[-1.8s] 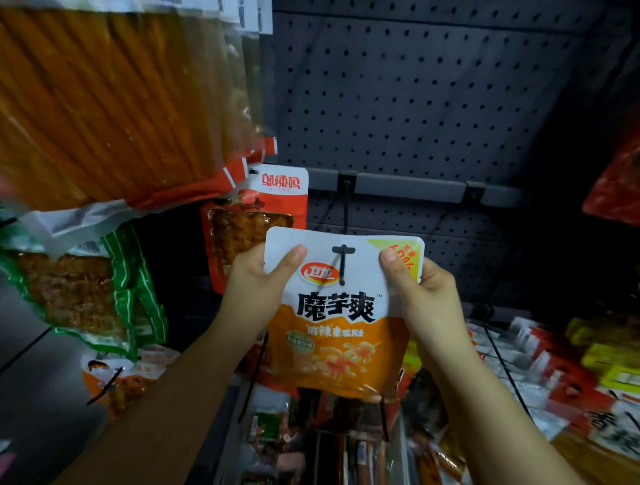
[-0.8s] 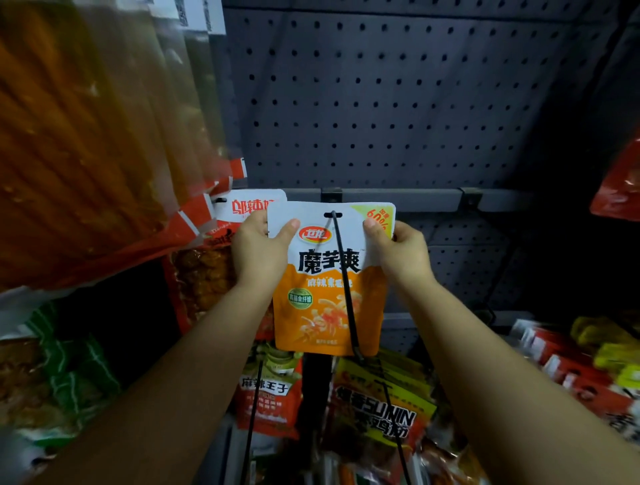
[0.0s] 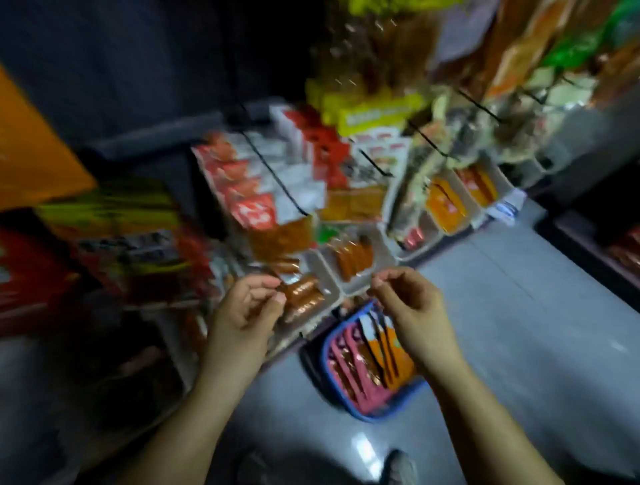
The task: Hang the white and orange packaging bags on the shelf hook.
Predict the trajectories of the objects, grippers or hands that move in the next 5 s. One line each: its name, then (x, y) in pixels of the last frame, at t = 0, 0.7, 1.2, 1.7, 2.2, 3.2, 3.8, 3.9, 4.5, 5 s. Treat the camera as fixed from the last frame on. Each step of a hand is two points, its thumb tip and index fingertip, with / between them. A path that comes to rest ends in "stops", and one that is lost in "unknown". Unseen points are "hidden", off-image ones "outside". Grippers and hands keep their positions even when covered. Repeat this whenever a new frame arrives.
white and orange snack bag: hidden (373, 341) (367, 348) (356, 339) (371, 326) hidden hidden hidden outside outside
white and orange snack bag: hidden (398, 339) (388, 339) (370, 351) (379, 344) outside outside outside outside outside
left hand: (282, 297)/(284, 290) (375, 351)/(371, 347) (364, 348)/(362, 341) (357, 352)/(350, 342) (368, 349)/(358, 338) unknown
right hand: (371, 284)/(369, 289) (411, 355)/(412, 356) (379, 353)/(384, 338) (373, 357)/(376, 346) (388, 331)/(385, 328) outside outside outside outside outside

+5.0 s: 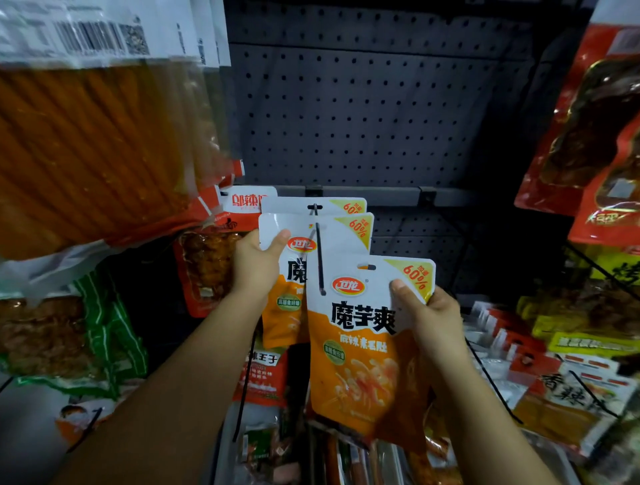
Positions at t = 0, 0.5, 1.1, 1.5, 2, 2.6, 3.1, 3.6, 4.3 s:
white and orange snack bag: (302, 270) (312, 252) (307, 267) (307, 267) (307, 267) (307, 267) hidden hidden hidden
white and orange snack bag: (368, 345) (360, 341) (336, 401) (329, 423) (314, 397) (314, 300) (313, 265) (308, 264) (323, 263)
left hand: (283, 228)/(276, 221) (284, 216)/(280, 215) (237, 308)/(289, 307) (281, 330)/(281, 311) (267, 308)/(269, 301) (277, 256)/(277, 248) (280, 225)/(277, 232) (287, 295)/(261, 273) (288, 334)/(277, 311)
right hand: (393, 282)/(389, 288) (384, 290)/(379, 293) (373, 329)/(365, 328) (384, 324)/(377, 323) (371, 297)/(358, 311) (360, 272)/(356, 274) (354, 232)/(352, 244) (339, 291)/(350, 274) (384, 330)/(383, 316)

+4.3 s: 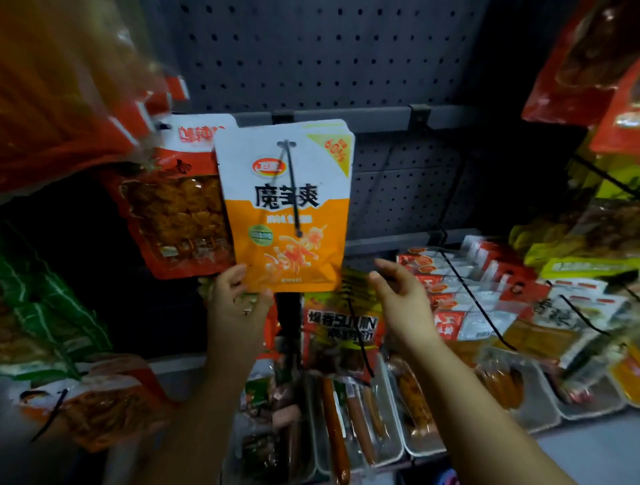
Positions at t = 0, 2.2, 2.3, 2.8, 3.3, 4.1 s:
white and orange snack bag: hidden outside outside outside (368, 426) (298, 309)
white and orange snack bag: hidden outside outside outside (589, 397) (479, 338)
left hand: (267, 287)/(251, 264) outside outside outside (320, 428)/(338, 441) (245, 277)/(247, 271)
right hand: (373, 272)/(371, 257) outside outside outside (615, 383)/(591, 374) (484, 302)/(495, 334)

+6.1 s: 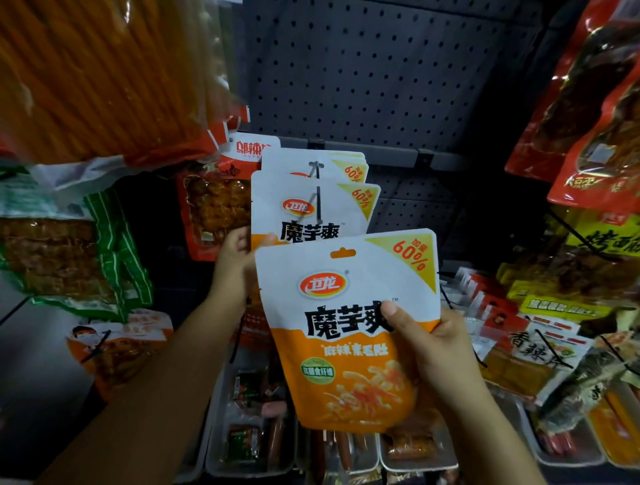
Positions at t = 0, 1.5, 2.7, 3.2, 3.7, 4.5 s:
white and orange snack bag: (310, 220) (316, 195) (316, 195) hidden hidden hidden
white and orange snack bag: (350, 330) (315, 287) (314, 234) (313, 229) (312, 222) (313, 212)
left hand: (273, 233)/(263, 229) (278, 227)/(275, 214) (284, 198)/(276, 191) (285, 218)/(266, 209) (277, 254)/(260, 234) (456, 395)/(471, 383)
right hand: (385, 307)/(378, 300) (358, 253)/(350, 252) (344, 209)/(348, 217) (340, 224)/(352, 226) (324, 259)/(346, 243) (506, 421)/(509, 413)

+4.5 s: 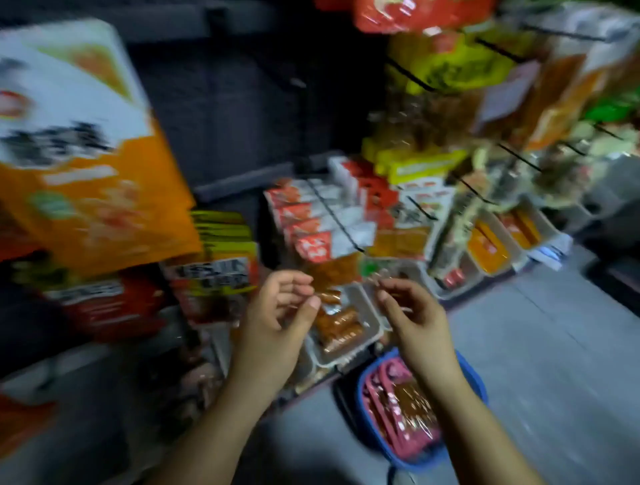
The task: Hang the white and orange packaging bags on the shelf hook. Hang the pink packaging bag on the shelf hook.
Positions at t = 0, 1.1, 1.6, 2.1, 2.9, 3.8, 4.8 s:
white and orange snack bag: hidden (435, 372) (393, 396) (380, 403) (410, 387) (193, 357) outside
pink snack bag: (410, 408) (410, 408) (411, 385) (408, 397) (454, 381) (363, 257) (218, 354)
left hand: (316, 299)/(318, 284) (442, 380)/(437, 372) (374, 396)/(382, 398) (361, 402)/(354, 406) (389, 376)/(386, 380) (74, 307)/(39, 279) outside
right hand: (375, 297)/(374, 289) (438, 396)/(443, 395) (433, 393)/(431, 387) (417, 384)/(423, 387) (465, 369)/(467, 374) (379, 238)/(330, 214) (83, 224)/(135, 267)

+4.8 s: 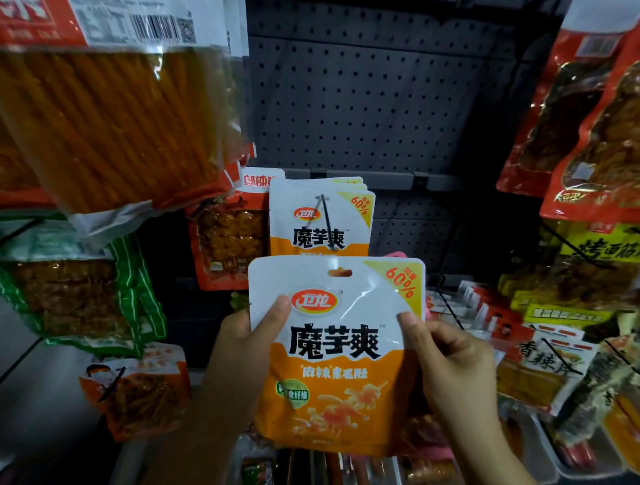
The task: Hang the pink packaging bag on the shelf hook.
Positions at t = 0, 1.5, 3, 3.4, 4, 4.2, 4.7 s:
white and orange snack bag: (338, 352) (321, 272) (321, 250) stops
pink snack bag: (425, 420) (378, 336) (470, 354) (506, 340) (476, 341) (470, 323) (431, 283)
left hand: (284, 303)/(299, 289) (289, 223)/(290, 219) (428, 294)/(418, 289) (478, 279)/(482, 269) (445, 274)/(446, 265) (437, 264)/(441, 258) (399, 256)/(400, 250)
right hand: (406, 310)/(400, 339) (362, 232)/(370, 271) (513, 305)/(499, 301) (576, 290)/(554, 305) (535, 280)/(515, 303) (530, 296)/(505, 303) (463, 247)/(460, 259)

